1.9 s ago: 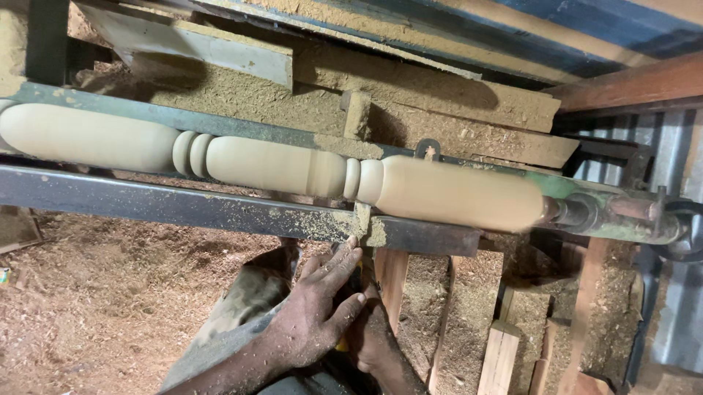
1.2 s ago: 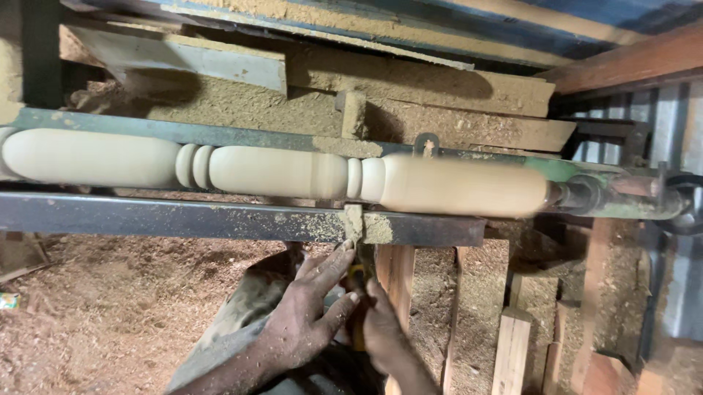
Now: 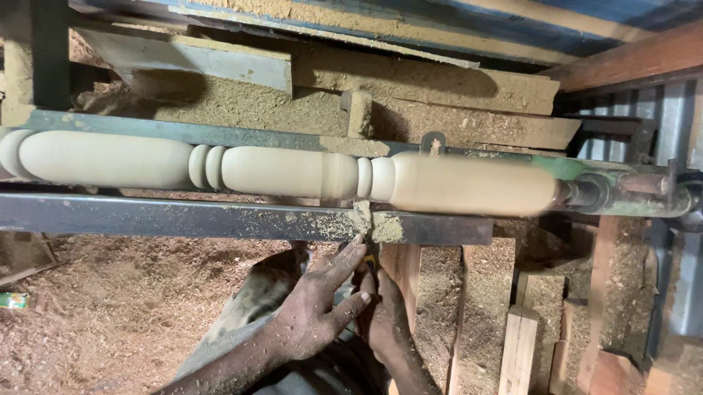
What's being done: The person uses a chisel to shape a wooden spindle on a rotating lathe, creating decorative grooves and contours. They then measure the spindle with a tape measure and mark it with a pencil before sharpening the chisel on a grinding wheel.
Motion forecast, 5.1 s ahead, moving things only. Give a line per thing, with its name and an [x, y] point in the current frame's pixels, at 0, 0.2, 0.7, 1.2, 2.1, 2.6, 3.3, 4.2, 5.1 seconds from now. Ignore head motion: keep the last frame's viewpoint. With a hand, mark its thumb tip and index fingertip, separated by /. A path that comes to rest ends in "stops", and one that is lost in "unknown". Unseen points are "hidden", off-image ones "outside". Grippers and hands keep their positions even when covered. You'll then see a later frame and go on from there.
chisel with yellow and black handle: [368, 252] [367, 254] [377, 247] [358, 255] [308, 256] [246, 258] [174, 216] [196, 230] [227, 239]
left hand: [364, 297]/[358, 244] [361, 301]/[356, 246] [368, 303]/[365, 243] [351, 307]/[347, 250] [280, 329]/[276, 279] [153, 350]/[165, 308] [151, 244]/[175, 218] [201, 277]/[201, 230] [161, 298]/[187, 262]
right hand: [378, 267]/[359, 273] [367, 272]/[354, 279] [377, 260]/[372, 267] [374, 268]/[359, 268] [311, 283]/[334, 257] [249, 274]/[261, 260] [180, 236]/[165, 216] [218, 259]/[216, 244] [241, 265]/[257, 242]

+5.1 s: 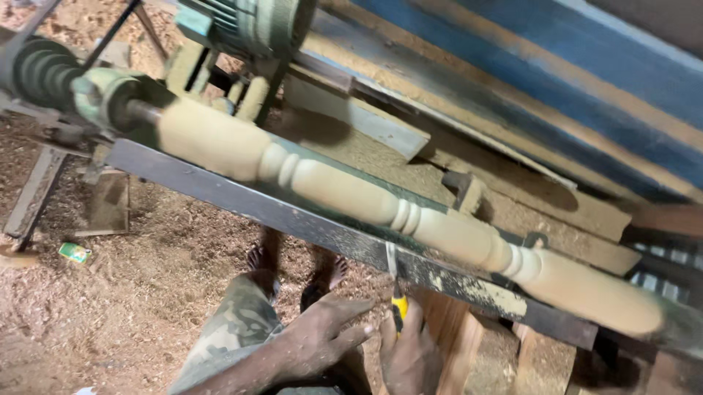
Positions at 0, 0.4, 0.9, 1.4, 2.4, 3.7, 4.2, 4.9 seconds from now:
chisel with yellow and black handle: [397, 294] [282, 291] outside outside outside hidden hidden hidden
turned wooden spindle: [404, 216] [404, 216] [404, 216] [404, 216] [404, 216] [404, 216] [404, 216] [396, 308]
left hand: [366, 332]/[372, 305] [225, 316]/[241, 285] outside outside outside outside outside outside/[421, 347]
right hand: [387, 318]/[401, 301] [285, 313]/[298, 288] outside outside outside outside outside outside

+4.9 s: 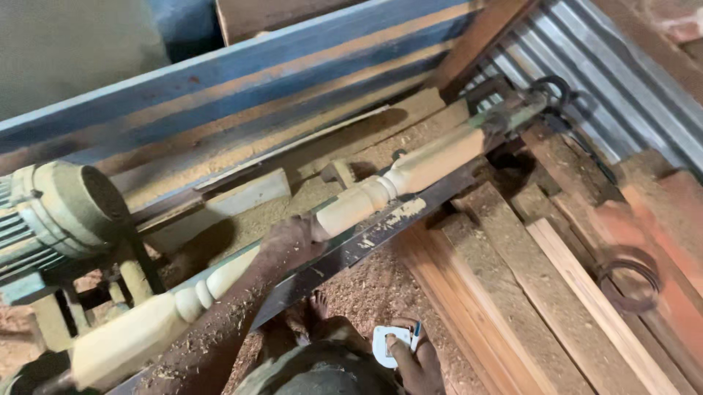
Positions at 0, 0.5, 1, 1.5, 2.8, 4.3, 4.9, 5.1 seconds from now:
turned wooden spindle: [308, 233] [309, 217] [306, 209] [289, 213] [298, 219] [279, 224] stops
white tape measure: [390, 345] [441, 273] [477, 193] [452, 177] [445, 178] [334, 153] stops
white pen with blue tip: [415, 336] [455, 281] [482, 203] [458, 187] [442, 197] [406, 119] [412, 136] [408, 140]
left hand: [321, 244]/[307, 224] [351, 218]/[340, 201] [369, 183]/[351, 181] [319, 182]/[299, 180] [310, 189]/[296, 190] [299, 197]/[299, 198] stops
right hand: [392, 339]/[394, 325] [434, 285]/[433, 273] [465, 210]/[460, 201] [442, 195]/[438, 189] [428, 206]/[422, 202] [403, 125]/[408, 125] [409, 134]/[398, 131] [399, 146]/[394, 148]

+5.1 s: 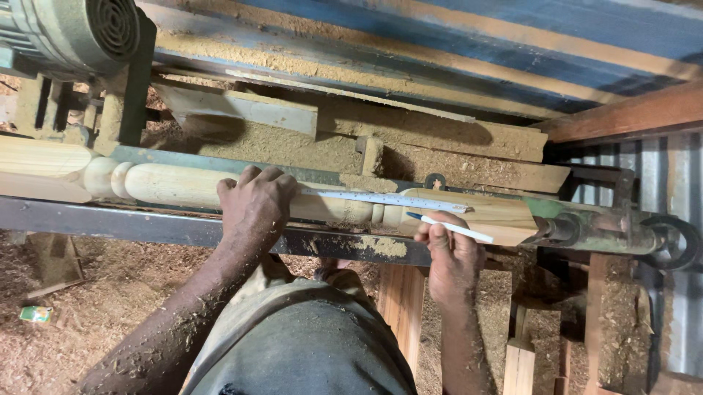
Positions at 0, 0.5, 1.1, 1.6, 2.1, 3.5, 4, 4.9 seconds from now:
white tape measure: [330, 194] [328, 194] [326, 194] [325, 194] [325, 192] [317, 188] [155, 187] [92, 146]
white pen with blue tip: [450, 227] [404, 217] [402, 216] [404, 214] [405, 213] [380, 219] [228, 212] [211, 177]
left hand: [290, 192]/[290, 191] [287, 192]/[290, 191] [289, 194]/[292, 189] [290, 190]/[292, 188] [288, 189]/[291, 188] [284, 196]/[288, 187] [116, 191]/[112, 186] [54, 165]/[41, 153]
right hand: [434, 226]/[428, 220] [382, 209]/[380, 203] [378, 208]/[378, 203] [380, 207]/[379, 204] [380, 206]/[378, 204] [352, 206]/[353, 200] [222, 185]/[215, 179] [198, 155]/[203, 152]

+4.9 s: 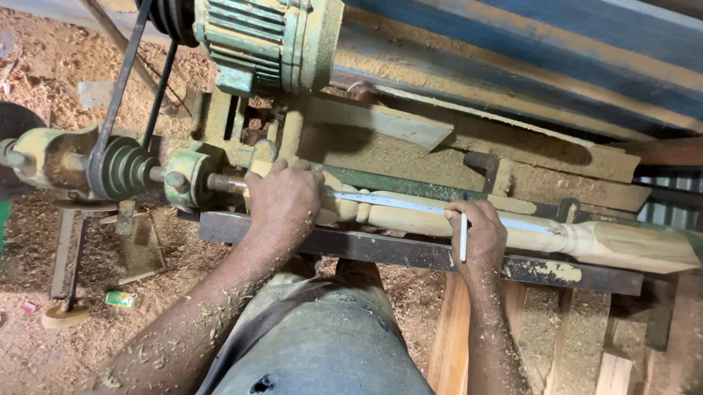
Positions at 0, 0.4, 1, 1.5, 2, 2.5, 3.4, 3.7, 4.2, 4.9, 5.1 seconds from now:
white tape measure: [354, 196] [356, 196] [356, 196] [357, 195] [357, 195] [357, 198] [365, 202] [278, 225] outside hidden hidden
white pen with blue tip: [464, 230] [463, 232] [428, 230] [418, 228] [420, 227] [448, 235] [446, 240] [437, 308] [402, 317] [349, 329] [574, 368]
left hand: [327, 214]/[308, 201] [317, 195]/[310, 197] [318, 202]/[315, 194] [322, 201]/[313, 196] [316, 202]/[315, 193] [322, 207]/[313, 199] [321, 206]/[317, 201] [261, 244]/[259, 233] outside [7, 231]/outside [164, 230]/[164, 187]
right hand: [449, 210]/[450, 206] [451, 207]/[455, 198] [400, 215]/[401, 208] [393, 215]/[395, 208] [392, 215]/[394, 210] [419, 219]/[423, 215] [417, 231]/[420, 229] [426, 278]/[427, 259] [361, 248]/[381, 229] [345, 312]/[369, 286] [574, 353]/[604, 360]

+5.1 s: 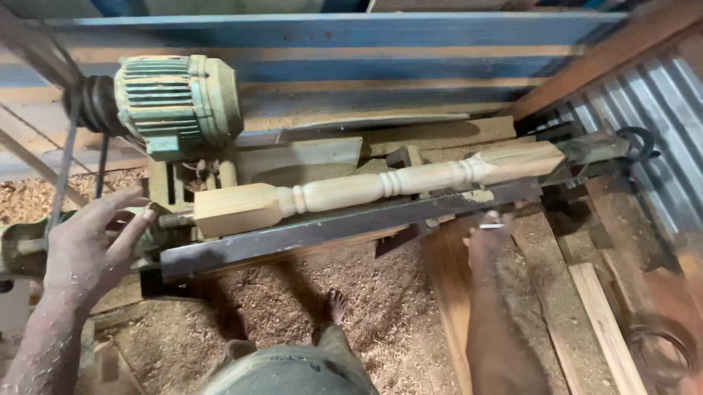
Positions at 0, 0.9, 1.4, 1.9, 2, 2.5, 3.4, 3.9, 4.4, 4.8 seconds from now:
white pen with blue tip: [491, 226] [325, 229] [316, 226] [317, 222] [318, 223] [318, 222] [332, 220] [332, 218] [334, 219] [342, 221]
left hand: [142, 220]/[132, 193] [275, 204]/[247, 171] [270, 209]/[243, 177] [266, 200]/[244, 190] [267, 189]/[244, 205] [277, 215]/[247, 177] [273, 214]/[241, 179] [267, 202]/[237, 202] [275, 206]/[242, 189] [274, 183]/[249, 209]
right hand: [482, 213]/[504, 210] [323, 237]/[327, 225] [316, 234]/[320, 222] [318, 233]/[322, 222] [318, 234]/[322, 223] [320, 233]/[324, 222] [333, 230]/[336, 219] [334, 228]/[338, 217] [335, 227]/[338, 216] [345, 231]/[348, 220]

